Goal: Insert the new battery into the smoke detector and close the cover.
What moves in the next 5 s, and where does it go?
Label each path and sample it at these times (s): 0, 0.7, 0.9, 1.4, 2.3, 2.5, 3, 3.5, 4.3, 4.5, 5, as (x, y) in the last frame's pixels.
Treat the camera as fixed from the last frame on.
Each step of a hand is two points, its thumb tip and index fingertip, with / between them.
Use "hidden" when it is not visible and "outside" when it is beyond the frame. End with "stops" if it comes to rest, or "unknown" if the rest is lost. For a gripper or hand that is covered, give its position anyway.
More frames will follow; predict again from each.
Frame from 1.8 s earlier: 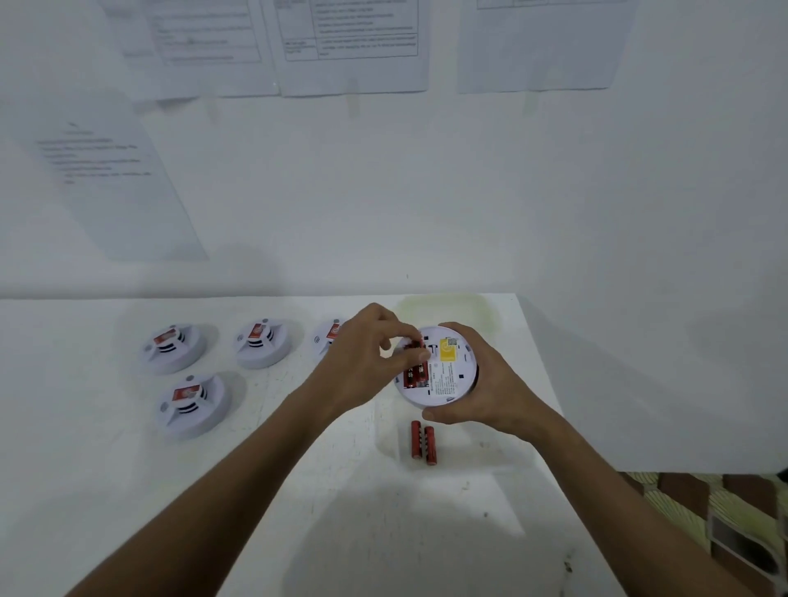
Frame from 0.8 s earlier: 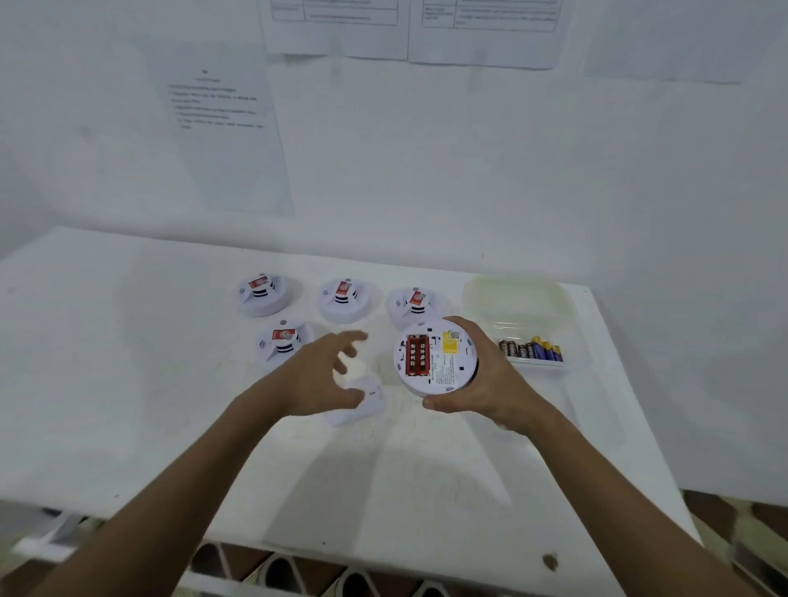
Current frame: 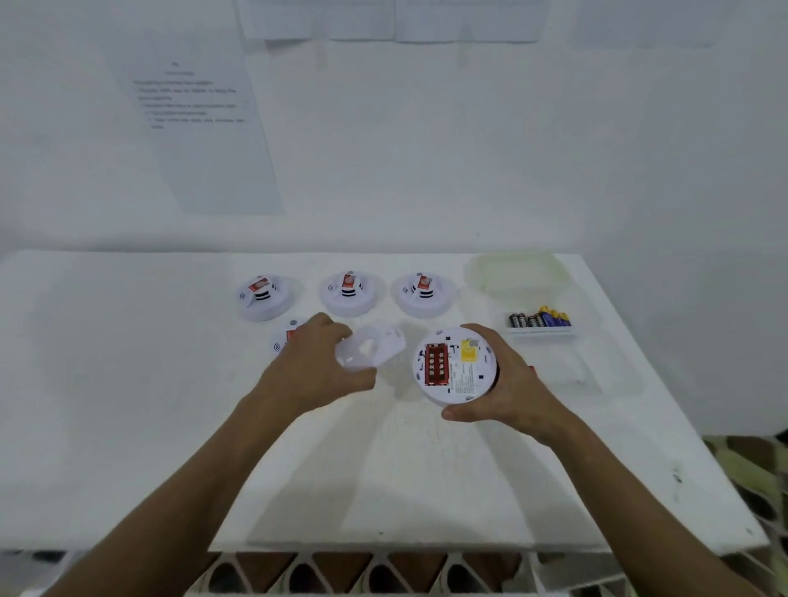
white round smoke detector: (454, 366) (449, 353) (450, 353) (442, 357) (431, 347) (435, 345) (417, 352) (413, 360) stops
white plastic cover plate: (369, 346) (445, 344) (447, 346) (439, 352) (446, 346) hidden hidden hidden hidden hidden hidden
left hand: (373, 376)/(342, 366) (444, 372)/(435, 312) (447, 372)/(438, 313) (420, 381)/(416, 354) (401, 351)/(407, 301) (407, 379)/(410, 310) (413, 394)/(413, 310) (407, 397)/(411, 320) (405, 398)/(407, 320) (404, 395)/(403, 314) (401, 397)/(396, 322)
right hand: (446, 417)/(454, 336) (441, 401)/(445, 319) (442, 400)/(445, 319) (445, 406)/(432, 324) (425, 395)/(428, 305) (431, 391)/(431, 311) (424, 402)/(418, 313) (419, 409)/(415, 319) (418, 410)/(413, 321) stops

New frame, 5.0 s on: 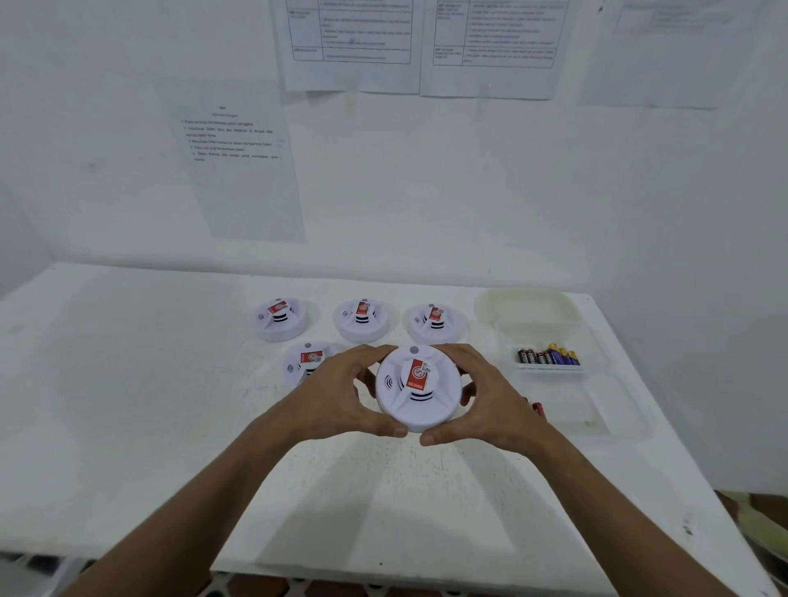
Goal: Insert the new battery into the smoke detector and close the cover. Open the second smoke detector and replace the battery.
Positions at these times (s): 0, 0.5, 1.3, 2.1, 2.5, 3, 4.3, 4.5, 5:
white round smoke detector: (419, 388) (419, 386) (418, 381) (421, 370) (410, 367) (397, 362) (366, 357) stops
white round smoke detector: (310, 364) (310, 364) (310, 364) (310, 364) (310, 364) (310, 364) (310, 364) (306, 364) (316, 344)
left hand: (409, 425)/(408, 351) (409, 422)/(408, 349) (409, 419)/(410, 348) (410, 411)/(410, 337) (403, 407)/(405, 345) (393, 402)/(398, 353) (292, 396)/(288, 351) (297, 395)/(299, 363) (301, 364)/(302, 316)
right hand: (419, 438)/(423, 349) (420, 435)/(425, 350) (418, 430)/(426, 344) (420, 420)/(429, 336) (413, 416)/(422, 339) (404, 411)/(414, 357) (303, 402)/(323, 335) (307, 399)/(323, 334) (317, 384)/(320, 314)

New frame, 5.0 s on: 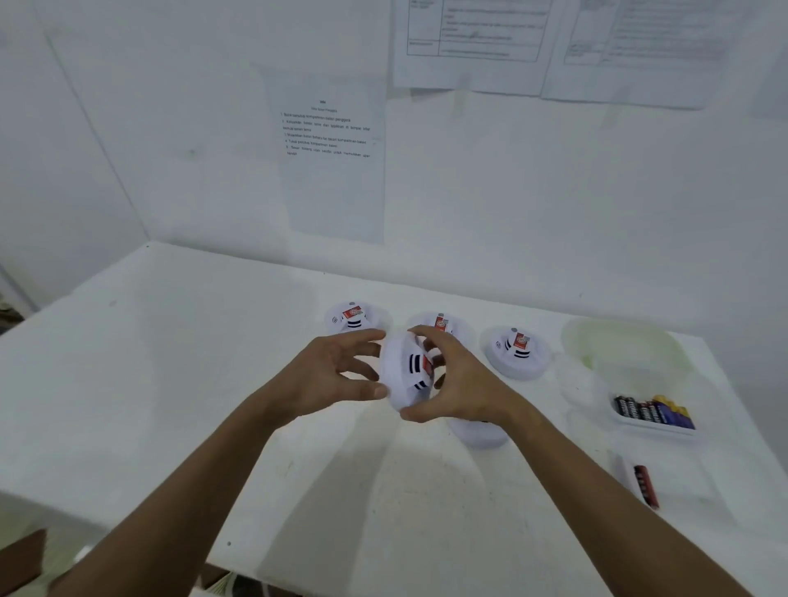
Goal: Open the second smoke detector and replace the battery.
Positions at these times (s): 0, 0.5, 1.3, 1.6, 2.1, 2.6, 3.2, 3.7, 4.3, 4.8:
white round smoke detector: (406, 369) (474, 385) (502, 392) (496, 401) (509, 403) (491, 418) (524, 429) (517, 447) (669, 458) (739, 455)
white plastic cover plate: hidden (464, 376) (492, 384) (486, 393) (499, 394) (485, 412) (410, 436) (419, 457) stops
blue and yellow AA battery: hidden hidden hidden hidden hidden hidden (498, 422) (489, 441) (630, 448) (696, 443)
blue and yellow AA battery: hidden hidden hidden hidden hidden hidden (506, 423) (498, 439) (629, 446) (694, 444)
left hand: (388, 389)/(390, 334) (450, 430)/(457, 341) (487, 420)/(477, 351) (488, 429)/(472, 364) (495, 437)/(485, 369) (484, 462)/(458, 397) (409, 479)/(386, 440) (438, 448)/(429, 411) (612, 469)/(615, 428) (682, 470)/(663, 432)
right hand: (399, 411)/(407, 333) (463, 441)/(469, 350) (489, 443)/(492, 352) (483, 449)/(488, 358) (494, 451)/(498, 358) (480, 469)/(482, 377) (513, 483)/(518, 393) (511, 507)/(507, 409) (638, 512)/(641, 406) (702, 499)/(693, 404)

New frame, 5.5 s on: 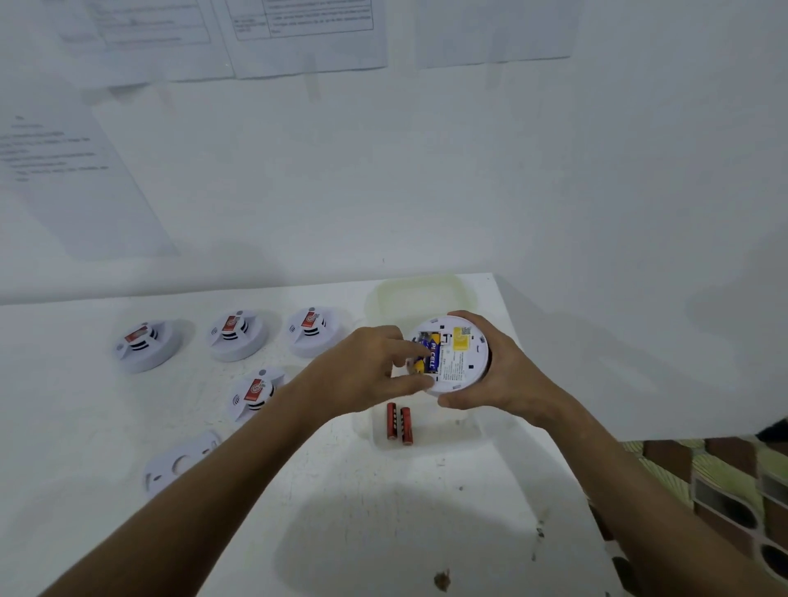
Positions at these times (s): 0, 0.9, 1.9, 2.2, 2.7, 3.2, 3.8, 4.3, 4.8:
white round smoke detector: (449, 354) (499, 365) (473, 376) (463, 369) (474, 341) (478, 341) (487, 334) (491, 333) (484, 333)
blue and yellow AA battery: (422, 353) (410, 425) stops
blue and yellow AA battery: (435, 354) (485, 363) (459, 376) (446, 366) (419, 339) (419, 414) stops
black AA battery: hidden hidden hidden hidden hidden hidden (402, 358) (405, 356) (444, 299)
left hand: (430, 373)/(433, 348) (417, 397)/(412, 400) (461, 395)/(456, 352) (450, 380)/(438, 347) (424, 335)/(409, 326) (430, 403)/(422, 390) (405, 345)/(397, 331) (404, 354)/(404, 345) (448, 304)/(444, 283)
right hand: (443, 404)/(441, 327) (493, 416)/(491, 336) (475, 429)/(459, 340) (466, 418)/(450, 338) (473, 390)/(466, 315) (480, 386)/(470, 315) (488, 379)/(479, 310) (490, 377)/(483, 310) (483, 378)/(476, 308)

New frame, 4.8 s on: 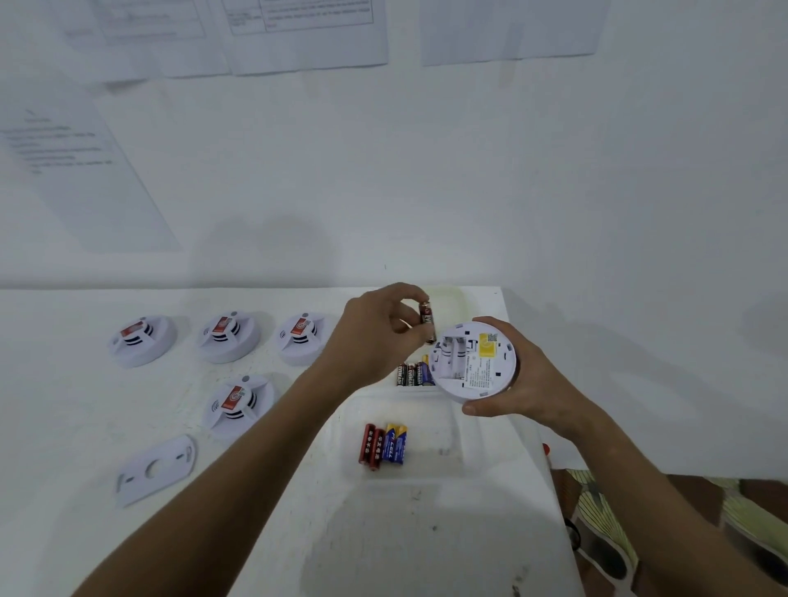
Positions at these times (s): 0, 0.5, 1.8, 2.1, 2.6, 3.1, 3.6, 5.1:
white round smoke detector: (473, 361) (474, 371) (474, 368) (476, 366) (473, 363) (457, 366) (431, 376) (201, 429)
black AA battery: (427, 321) (442, 369) (448, 364) (450, 361) (448, 360) (427, 370) (403, 375) (179, 428)
black AA battery: (401, 375) (401, 375) (401, 375) (403, 372) (406, 359) (432, 342) (416, 375) (176, 431)
left hand: (431, 326)/(429, 303) (441, 386)/(441, 378) (395, 362)/(387, 350) (405, 376)/(400, 350) (405, 362)/(409, 347) (439, 346)/(438, 322) (417, 424)/(421, 337) (132, 493)/(115, 484)
right hand: (465, 410)/(466, 331) (462, 423)/(464, 341) (470, 423)/(468, 339) (471, 417)/(470, 336) (469, 413)/(467, 335) (451, 420)/(445, 335) (431, 435)/(422, 344) (191, 492)/(204, 398)

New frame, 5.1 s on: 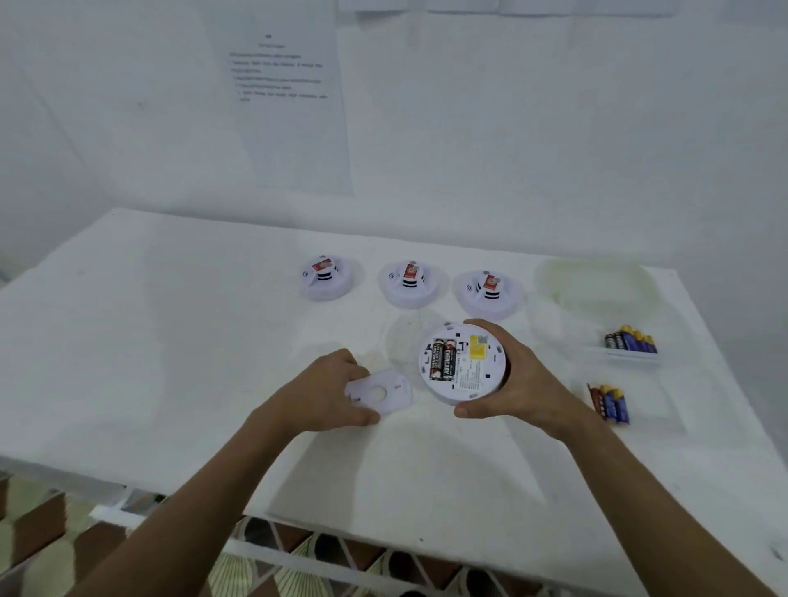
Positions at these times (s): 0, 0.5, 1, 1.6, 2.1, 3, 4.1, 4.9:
white round smoke detector: (462, 363) (438, 363) (412, 358) (418, 367) (432, 349) (407, 336) (382, 356) (364, 357)
white plastic cover plate: (378, 393) (376, 333) (408, 352) (416, 362) (432, 342) hidden hidden hidden
black AA battery: (437, 359) (412, 362) hidden hidden hidden hidden hidden hidden
black AA battery: (449, 361) (424, 360) hidden hidden hidden hidden hidden hidden
left hand: (381, 412)/(348, 403) (370, 366)/(370, 325) (402, 380)/(409, 321) (397, 394)/(414, 332) (397, 385)/(411, 318) (379, 380)/(386, 299) (365, 397)/(381, 317) (350, 394)/(362, 317)
right hand: (460, 418)/(458, 335) (433, 418)/(434, 333) (406, 410)/(409, 322) (416, 420)/(410, 332) (424, 402)/(429, 314) (397, 387)/(410, 306) (381, 409)/(381, 314) (360, 405)/(367, 317)

